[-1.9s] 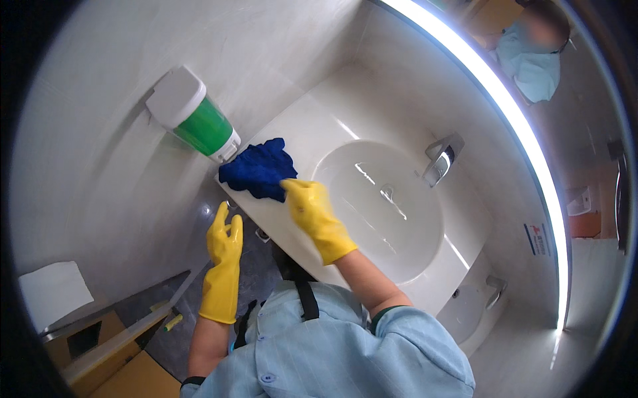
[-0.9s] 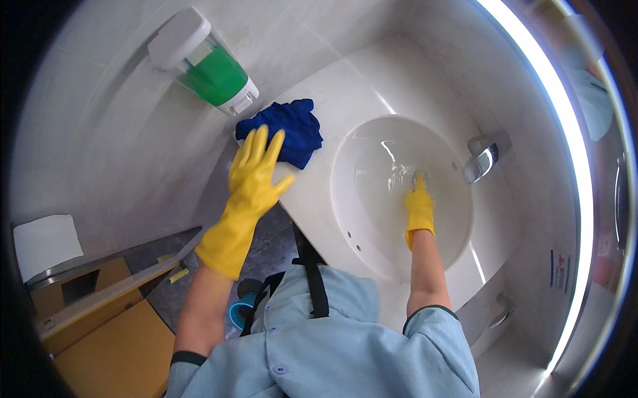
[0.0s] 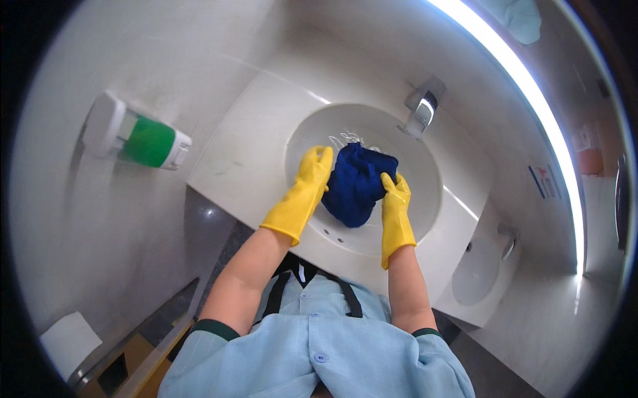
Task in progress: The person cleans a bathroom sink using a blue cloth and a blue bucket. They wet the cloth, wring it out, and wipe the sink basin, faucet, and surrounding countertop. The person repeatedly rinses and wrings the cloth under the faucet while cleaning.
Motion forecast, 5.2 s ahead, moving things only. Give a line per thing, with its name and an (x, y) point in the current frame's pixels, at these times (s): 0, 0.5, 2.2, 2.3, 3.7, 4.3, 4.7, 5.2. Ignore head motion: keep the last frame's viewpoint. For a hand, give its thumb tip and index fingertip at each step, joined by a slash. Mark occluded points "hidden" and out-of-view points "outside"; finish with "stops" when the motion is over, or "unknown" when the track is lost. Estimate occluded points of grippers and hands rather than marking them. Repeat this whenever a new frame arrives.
blue cloth: (357, 182) (361, 163) (358, 170) (356, 167) (341, 168) (324, 174) (322, 181) (341, 163)
left hand: (332, 147)/(326, 153) (368, 218)/(365, 175) (346, 178)/(333, 157) (346, 175)/(332, 157) (339, 178)/(336, 153) (326, 149)/(341, 157) (331, 165)/(338, 166) (330, 156)/(312, 142)
right hand: (382, 173)/(385, 167) (365, 172)/(371, 151) (357, 179)/(372, 172) (355, 175)/(367, 170) (352, 188)/(361, 164) (309, 191)/(312, 169) (337, 164)/(337, 160) (356, 181)/(366, 161)

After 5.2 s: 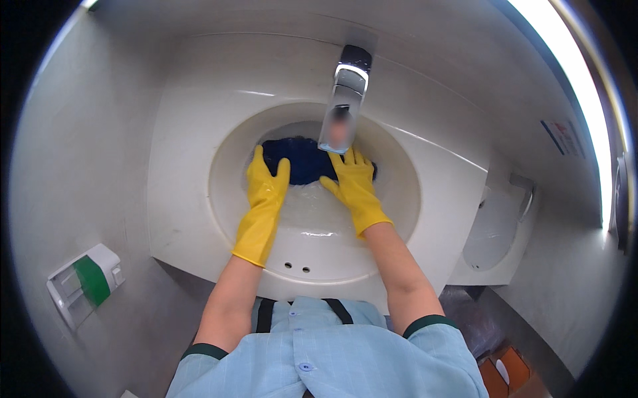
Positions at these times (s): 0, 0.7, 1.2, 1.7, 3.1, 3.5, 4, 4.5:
blue cloth: (304, 161) (302, 179) (305, 220) (324, 222) (344, 199) (323, 228) (300, 242) (330, 223)
left hand: (286, 160)/(263, 149) (283, 153)/(316, 173) (293, 189)/(317, 200) (312, 243)/(339, 227) (322, 213)/(319, 194) (295, 201)/(322, 208) (277, 214)/(294, 198) (339, 249)/(335, 245)
right hand: (327, 178)/(334, 150) (312, 228)/(289, 206) (329, 223)/(306, 212) (337, 199)/(328, 170) (336, 181)/(337, 180) (322, 234)/(320, 226) (308, 277)/(304, 266) (327, 204)/(322, 202)

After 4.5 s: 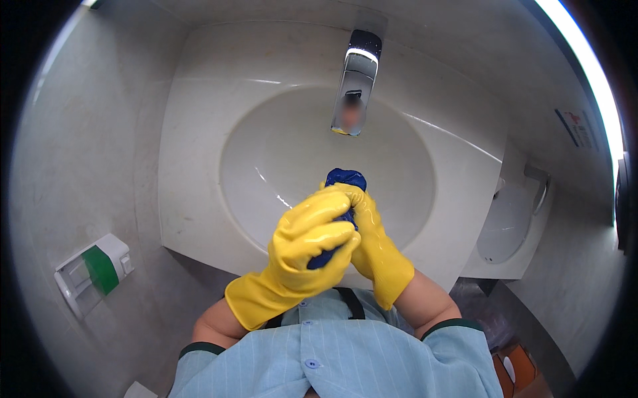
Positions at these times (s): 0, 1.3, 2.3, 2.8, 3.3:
blue cloth: (340, 209) (329, 209) (332, 251) (326, 209) (329, 249)
left hand: (349, 236)/(345, 232) (341, 270)/(346, 265) (344, 217)/(353, 226) (300, 188)/(282, 196) (330, 284)/(349, 280)
right hand: (337, 190)/(332, 188) (327, 168)/(309, 166) (313, 322)/(302, 318) (388, 181)/(368, 166) (300, 203)/(290, 204)

